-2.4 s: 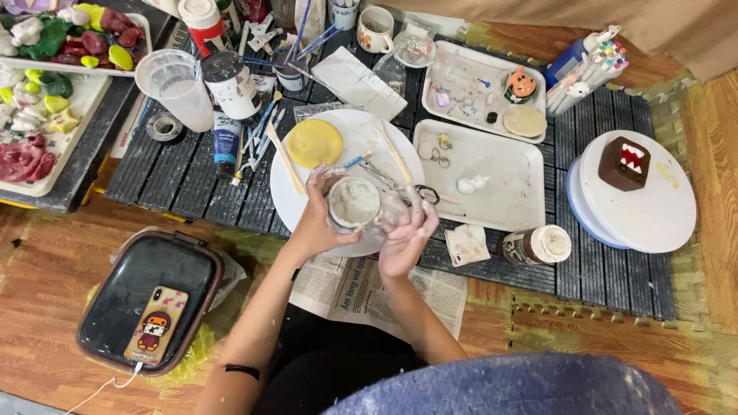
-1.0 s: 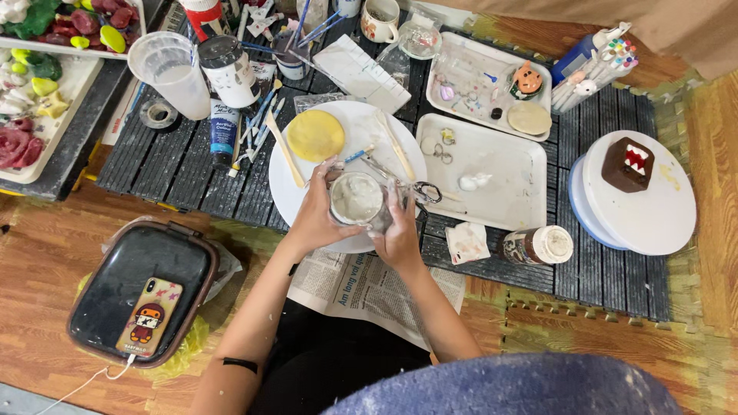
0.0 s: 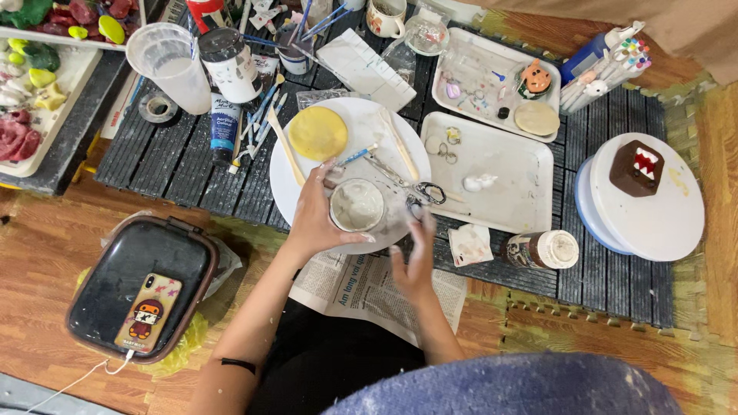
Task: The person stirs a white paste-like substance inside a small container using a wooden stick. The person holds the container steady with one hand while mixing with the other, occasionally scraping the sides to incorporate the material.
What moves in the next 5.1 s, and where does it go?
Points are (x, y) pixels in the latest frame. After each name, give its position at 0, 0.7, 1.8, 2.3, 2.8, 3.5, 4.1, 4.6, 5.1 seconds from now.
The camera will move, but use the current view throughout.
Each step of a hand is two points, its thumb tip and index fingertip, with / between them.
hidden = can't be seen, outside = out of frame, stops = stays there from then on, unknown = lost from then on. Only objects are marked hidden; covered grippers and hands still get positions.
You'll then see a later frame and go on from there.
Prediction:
small cup of white paste: (356, 206) (358, 218) (358, 218) (358, 218) (358, 218) (351, 224) stops
wooden stirring stick: (399, 144) (399, 144) (399, 144) (399, 144) (399, 144) (404, 144) (374, 210) (361, 217) (363, 230)
left hand: (372, 242)/(332, 158) (315, 189)/(314, 166) (260, 193)/(220, 182) (294, 207)/(268, 183) (300, 217)/(281, 192) (361, 262)/(317, 197) (365, 252)/(331, 200) (366, 246)/(331, 201) (368, 246)/(329, 198)
right hand: (395, 246)/(410, 218) (493, 251)/(518, 239) (531, 257)/(552, 248) (488, 230)/(503, 212) (444, 200)/(449, 189) (425, 165)/(431, 159) (391, 217)/(392, 214) (385, 229)/(381, 225) (376, 238)/(370, 233)

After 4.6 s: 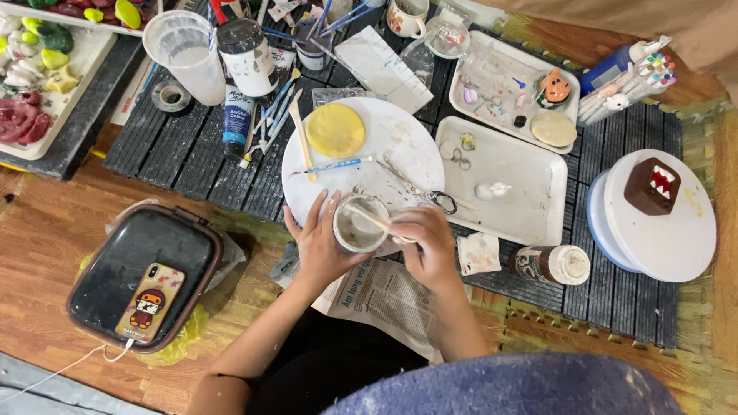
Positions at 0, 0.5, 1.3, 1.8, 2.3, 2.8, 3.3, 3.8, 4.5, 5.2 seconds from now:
wooden stirring stick: (376, 220) (376, 233) (384, 214) (381, 221) (379, 224) (380, 216) (371, 222) (385, 222) (385, 238) (396, 217)
right hand: (398, 233)/(395, 228) (387, 240)/(382, 235) (407, 208)/(403, 209) (404, 213)/(393, 219) (408, 215)/(400, 227) (403, 204)/(389, 212) (384, 214)/(379, 221) (410, 210)/(397, 222) (418, 237)/(405, 242) (430, 193)/(413, 210)

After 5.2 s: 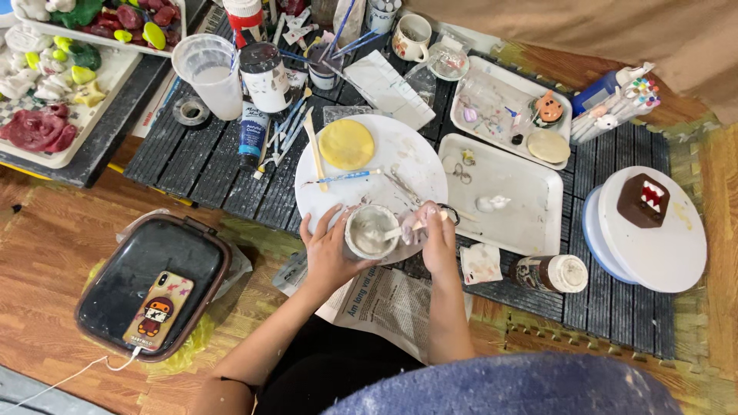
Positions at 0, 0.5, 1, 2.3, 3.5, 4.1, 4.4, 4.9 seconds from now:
wooden stirring stick: (404, 229) (406, 237) (403, 235) (411, 233) (424, 234) (412, 225) stops
black-handled metal scissors: (416, 201) (416, 201) (416, 201) (416, 201) (416, 201) (416, 201) (416, 201) (440, 213)
left hand: (381, 257)/(353, 211) (381, 259)/(353, 213) (381, 259)/(352, 214) (381, 261)/(353, 213) (381, 258)/(350, 210) (380, 259)/(350, 211) (380, 263)/(346, 206) (372, 264)/(337, 189)
right hand: (434, 207)/(418, 224) (438, 225)/(425, 235) (442, 225)/(419, 241) (433, 226)/(425, 228) (441, 242)/(434, 233) (421, 223)/(408, 227) (435, 226)/(439, 210) (422, 239)/(445, 215)

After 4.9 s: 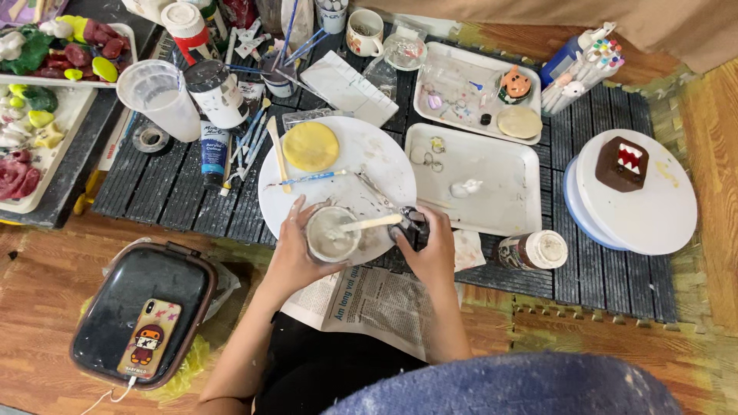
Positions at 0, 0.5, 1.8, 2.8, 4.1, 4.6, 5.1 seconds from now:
small cup of white paste: (332, 234) (370, 178) (328, 159) stops
black-handled metal scissors: (394, 210) (422, 219) (406, 251) (423, 215) (406, 193) stops
round yellow sponge: (310, 146) (310, 146) (310, 146) (357, 246) (257, 226) (247, 219) (247, 217)
blue-handled sculpting tool: (311, 178) (311, 178) (311, 178) (311, 178) (347, 214) (357, 215) (361, 214)
left hand: (347, 266)/(300, 194) (371, 214)/(348, 134) (392, 201)/(394, 197) (371, 265)/(368, 222) (251, 218)/(238, 199) (251, 222)/(240, 214) (323, 269)/(333, 240)
right hand: (397, 233)/(418, 206) (414, 237)/(435, 221) (408, 263)/(412, 254) (422, 230)/(426, 224) (395, 241)/(394, 235) (399, 244)/(398, 239) (397, 248)/(397, 240)

